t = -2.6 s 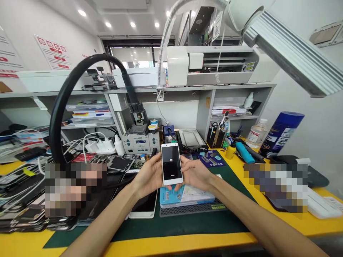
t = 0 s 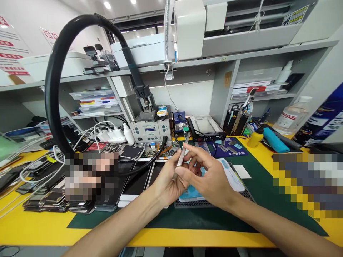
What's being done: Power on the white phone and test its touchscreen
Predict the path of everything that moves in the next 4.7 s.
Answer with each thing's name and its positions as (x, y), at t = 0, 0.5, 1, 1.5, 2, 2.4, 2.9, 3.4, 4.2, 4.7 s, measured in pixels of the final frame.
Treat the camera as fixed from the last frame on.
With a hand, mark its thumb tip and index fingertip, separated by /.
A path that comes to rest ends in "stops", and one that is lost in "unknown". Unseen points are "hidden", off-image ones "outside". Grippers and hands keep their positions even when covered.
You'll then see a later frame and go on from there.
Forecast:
white smartphone: (181, 158) (183, 160) (184, 161) (182, 160) (179, 161) (176, 158) (175, 155) (174, 152) (187, 153) (186, 154)
left hand: (183, 152)/(188, 158) (186, 157)/(195, 167) (191, 159)/(197, 176) (184, 159)/(193, 169) (180, 154)/(188, 165) (177, 151)/(183, 168) (173, 147)/(180, 157) (170, 145)/(176, 158) (181, 148)/(190, 151) (174, 142)/(192, 146)
right hand: (178, 172)/(181, 145) (181, 160)/(180, 151) (175, 164)/(180, 154) (178, 161)/(182, 151) (173, 170)/(179, 151) (179, 157)/(179, 150) (180, 168)/(178, 148) (182, 165)/(180, 144) (197, 143)/(186, 151) (199, 144)/(184, 147)

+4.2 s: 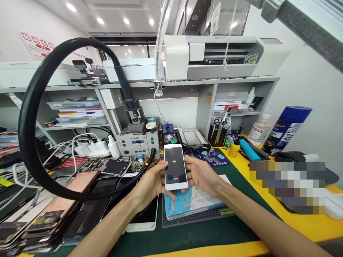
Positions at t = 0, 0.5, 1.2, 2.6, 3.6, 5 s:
white smartphone: (175, 166) (174, 167) (176, 171) (177, 172) (179, 171) (182, 175)
left hand: (170, 162)/(178, 163) (163, 155)/(180, 159) (164, 156)/(182, 164) (170, 164)/(179, 163) (183, 175)/(166, 151) (168, 155)/(171, 154)

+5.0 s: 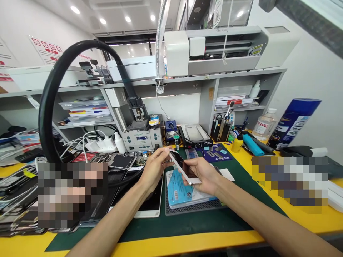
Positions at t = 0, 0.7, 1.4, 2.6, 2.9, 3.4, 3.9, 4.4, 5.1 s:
white smartphone: (183, 168) (184, 161) (186, 157) (177, 156) (182, 163) (186, 165) (193, 174) (188, 169) (195, 172)
left hand: (169, 149)/(173, 149) (176, 164)/(177, 153) (177, 168)/(179, 153) (181, 172)/(168, 146) (186, 180)/(174, 149) (187, 185)/(175, 147) (190, 191)/(180, 149) (193, 196)/(176, 146) (198, 210)/(181, 149)

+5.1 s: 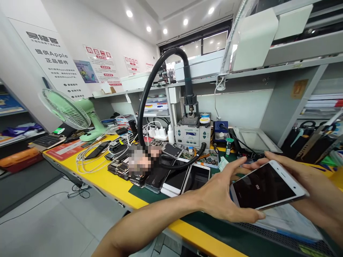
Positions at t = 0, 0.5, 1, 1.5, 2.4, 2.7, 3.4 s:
white smartphone: (264, 186) (251, 175) (260, 186) (248, 170) (251, 167) (254, 162) (250, 159)
left hand: (270, 232)/(245, 154) (261, 208)/(236, 152) (260, 206)/(250, 159) (252, 189)/(233, 152) (263, 199)/(239, 156) (253, 186)/(236, 155) (254, 183)/(234, 156)
right hand: (264, 157)/(257, 160) (274, 157)/(252, 151) (263, 150)/(257, 159) (261, 165)/(241, 152) (258, 156)/(239, 159) (263, 150)/(238, 156) (262, 150)/(238, 152)

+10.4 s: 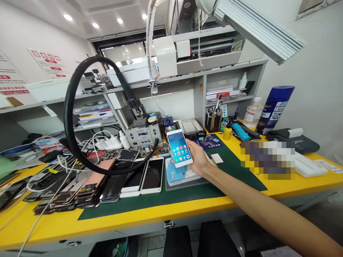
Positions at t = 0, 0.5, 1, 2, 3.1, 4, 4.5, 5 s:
white multi-head charging cable: hidden hidden (161, 203) (172, 192) (184, 193) (183, 183) (185, 175) (186, 175)
right hand: (185, 139)/(177, 140) (181, 144)/(177, 144) (188, 140)/(179, 143) (187, 141)/(179, 145) (192, 139)/(181, 143) stops

